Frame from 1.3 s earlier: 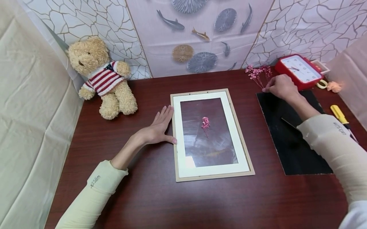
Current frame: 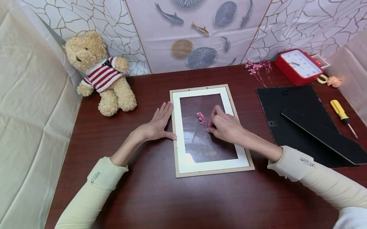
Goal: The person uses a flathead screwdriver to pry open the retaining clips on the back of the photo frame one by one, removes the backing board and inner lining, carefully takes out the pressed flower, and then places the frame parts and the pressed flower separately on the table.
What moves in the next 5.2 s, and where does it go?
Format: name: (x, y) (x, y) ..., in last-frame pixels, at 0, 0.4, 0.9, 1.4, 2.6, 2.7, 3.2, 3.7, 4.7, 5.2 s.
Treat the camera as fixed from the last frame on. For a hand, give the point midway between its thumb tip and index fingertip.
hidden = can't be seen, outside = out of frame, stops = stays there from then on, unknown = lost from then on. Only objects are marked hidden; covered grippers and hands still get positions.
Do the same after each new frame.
small pink pressed flower sprig: (201, 119) (203, 114) (222, 96) (243, 82) (248, 74) stops
right hand: (212, 129) (214, 124) (232, 106) (251, 90) (239, 88) (238, 95) (237, 112) (235, 115) (237, 117) (233, 118)

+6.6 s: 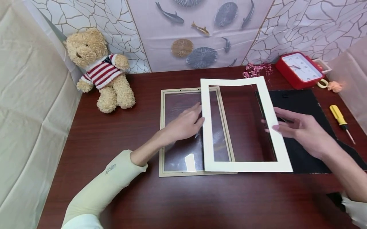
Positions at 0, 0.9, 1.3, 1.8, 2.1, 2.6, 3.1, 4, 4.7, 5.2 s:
white paper mat border: (242, 124) (270, 128) (265, 130) stops
left hand: (208, 110) (234, 129) (237, 133) (206, 114) (176, 111) (168, 116) (164, 112) (161, 108) (166, 115) (165, 115)
right hand: (274, 117) (299, 117) (295, 120) (263, 114) (233, 119) (225, 114) (224, 112) (223, 114) (223, 120) (222, 121)

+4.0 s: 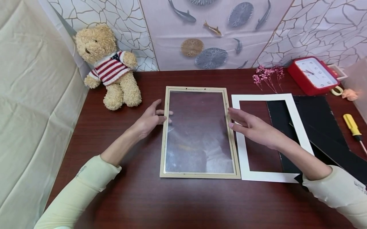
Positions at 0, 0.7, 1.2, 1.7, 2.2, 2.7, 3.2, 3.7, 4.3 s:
clear plastic sheet: (198, 131) (199, 132) (199, 132) (200, 130) (198, 129) (185, 129) (158, 150) (129, 156) hidden
left hand: (167, 108) (172, 115) (171, 115) (172, 114) (171, 111) (157, 113) (130, 129) (106, 137) unknown
right hand: (231, 118) (230, 124) (229, 124) (229, 124) (229, 123) (221, 128) (198, 143) (167, 147) unknown

